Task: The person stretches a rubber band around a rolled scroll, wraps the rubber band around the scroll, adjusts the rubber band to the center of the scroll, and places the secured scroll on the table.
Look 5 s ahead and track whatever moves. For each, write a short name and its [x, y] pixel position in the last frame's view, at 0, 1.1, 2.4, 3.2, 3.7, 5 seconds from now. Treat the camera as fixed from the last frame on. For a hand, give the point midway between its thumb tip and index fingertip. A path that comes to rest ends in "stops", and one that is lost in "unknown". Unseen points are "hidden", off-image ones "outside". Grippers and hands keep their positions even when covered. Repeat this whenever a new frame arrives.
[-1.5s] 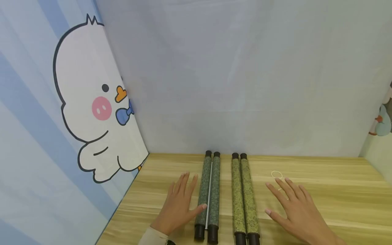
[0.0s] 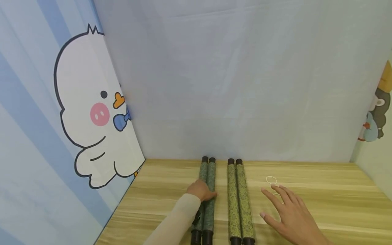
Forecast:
dark green rolled scroll: [205, 197] [214, 180] [235, 201] [235, 199] [228, 190] [221, 186]
left hand: [206, 186] [213, 177] [230, 195] [217, 193] [210, 185] [204, 184]
right hand: [255, 197] [251, 194] [240, 198] [240, 196] [250, 180] unknown

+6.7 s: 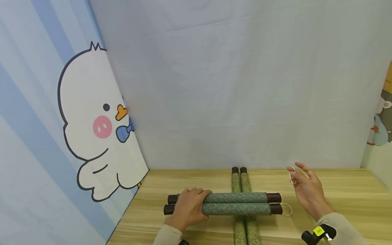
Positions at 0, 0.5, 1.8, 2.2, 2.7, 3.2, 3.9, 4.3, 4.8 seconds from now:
dark green rolled scroll: [224, 203] [223, 206] [220, 201] [215, 198] [216, 196] [218, 193] [228, 194] [228, 192] [223, 182]
white rubber band: [293, 176] [295, 174] [269, 196] [268, 191] [265, 196] [265, 188] [276, 191] [269, 191] [261, 178]
left hand: [208, 200] [208, 201] [204, 198] [200, 195] [200, 195] [203, 192] [216, 190] [215, 185] [209, 181]
right hand: [285, 164] [289, 162] [259, 188] [255, 185] [254, 187] [258, 184] [259, 178] [251, 178] [250, 177]

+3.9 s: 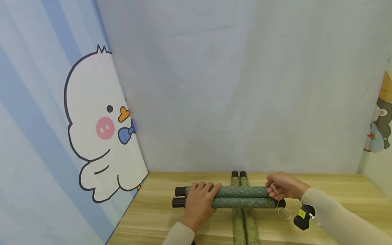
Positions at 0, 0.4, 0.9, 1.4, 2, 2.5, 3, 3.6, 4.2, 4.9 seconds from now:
dark green rolled scroll: [228, 197] [228, 195] [223, 185] [220, 185] [221, 182] [225, 186] [228, 186] [228, 188] [226, 194] [226, 205]
white rubber band: [276, 195] [269, 195] [261, 181] [258, 184] [254, 161] [270, 160] [269, 158] [268, 166] [271, 174] [268, 198]
left hand: [216, 193] [215, 188] [209, 184] [207, 184] [212, 186] [219, 188] [220, 189] [214, 192] [210, 195] [207, 203]
right hand: [259, 181] [251, 181] [250, 180] [253, 191] [265, 166] [263, 156] [267, 150] [263, 155] [262, 170] [260, 195]

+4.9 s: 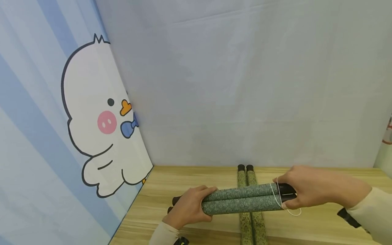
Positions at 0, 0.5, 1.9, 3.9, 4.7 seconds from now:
dark green rolled scroll: [233, 201] [234, 202] [234, 188] [248, 184] [246, 190]
white rubber band: [277, 195] [279, 196] [281, 173] [290, 160] [289, 174]
left hand: [213, 198] [213, 198] [217, 189] [229, 186] [230, 191]
right hand: [268, 191] [264, 182] unknown

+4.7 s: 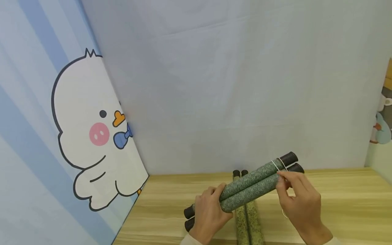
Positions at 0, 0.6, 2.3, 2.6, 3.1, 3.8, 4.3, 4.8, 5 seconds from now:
dark green rolled scroll: [241, 192] [241, 198] [224, 175] [228, 175] [237, 193] [238, 204] [241, 205] [236, 207] [238, 209]
white rubber band: [281, 171] [282, 182] [248, 138] [268, 156] [279, 193] [277, 212] [273, 209] [269, 205] [272, 210]
left hand: [226, 194] [223, 197] [215, 181] [213, 175] [217, 190] [219, 199] [221, 201] [217, 202] [218, 203]

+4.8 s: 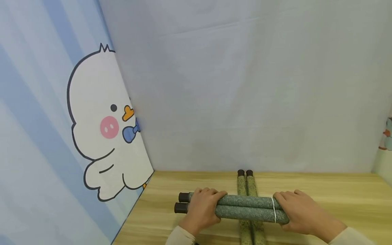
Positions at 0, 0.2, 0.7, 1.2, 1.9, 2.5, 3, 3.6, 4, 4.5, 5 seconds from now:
dark green rolled scroll: [241, 208] [243, 210] [236, 208] [241, 205] [244, 201] [251, 202] [250, 206] [250, 206] [256, 205] stops
white rubber band: [274, 208] [277, 214] [268, 212] [275, 207] [270, 201] [278, 212] [278, 214] [272, 207] [278, 213] [268, 204] [270, 211]
left hand: [221, 201] [223, 202] [217, 200] [213, 199] [215, 196] [222, 197] [222, 201] [223, 200] [228, 200] [224, 198] [225, 198]
right hand: [269, 208] [268, 211] [258, 204] [265, 203] [264, 197] [259, 198] [262, 205] [263, 204] [261, 204] [257, 200] [258, 203]

